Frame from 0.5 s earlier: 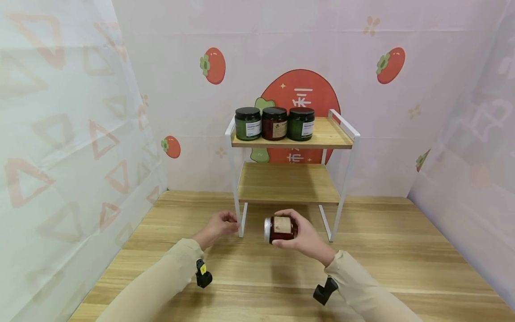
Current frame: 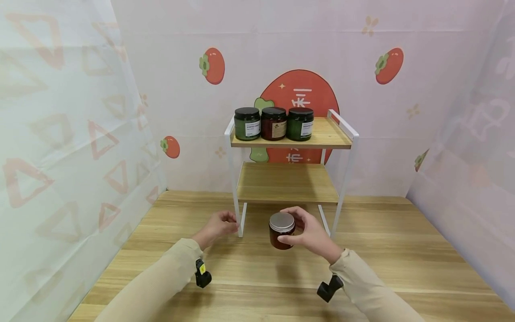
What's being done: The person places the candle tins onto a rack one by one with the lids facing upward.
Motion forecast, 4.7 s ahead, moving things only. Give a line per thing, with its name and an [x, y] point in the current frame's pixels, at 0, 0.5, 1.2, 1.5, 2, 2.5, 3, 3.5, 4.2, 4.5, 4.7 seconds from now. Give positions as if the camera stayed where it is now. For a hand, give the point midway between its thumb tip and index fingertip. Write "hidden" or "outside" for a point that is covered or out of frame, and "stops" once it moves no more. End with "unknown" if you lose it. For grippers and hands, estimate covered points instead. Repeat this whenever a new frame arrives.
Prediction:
amber candle jar with silver lid: [282, 231] [286, 223] [300, 199] [307, 185] [316, 157] [330, 123] [335, 108] [335, 109] [331, 116] [328, 119] [327, 122]
right hand: [279, 227] [285, 219] [300, 193] [307, 178] [317, 148] [330, 115] [337, 100] [335, 100] [330, 108] [328, 111] [328, 113]

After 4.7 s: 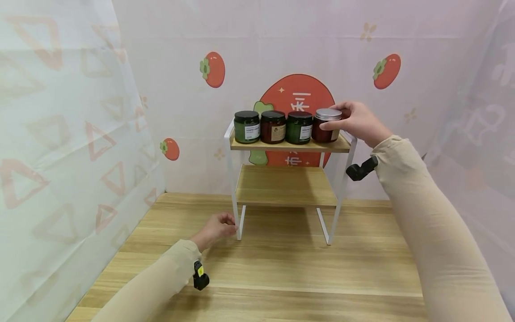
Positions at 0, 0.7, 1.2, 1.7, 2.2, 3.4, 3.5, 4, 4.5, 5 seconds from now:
right hand: [326, 117] [326, 120] [325, 121] [325, 120] [329, 114] [345, 111] [348, 113] [359, 126] [362, 143] [361, 161]

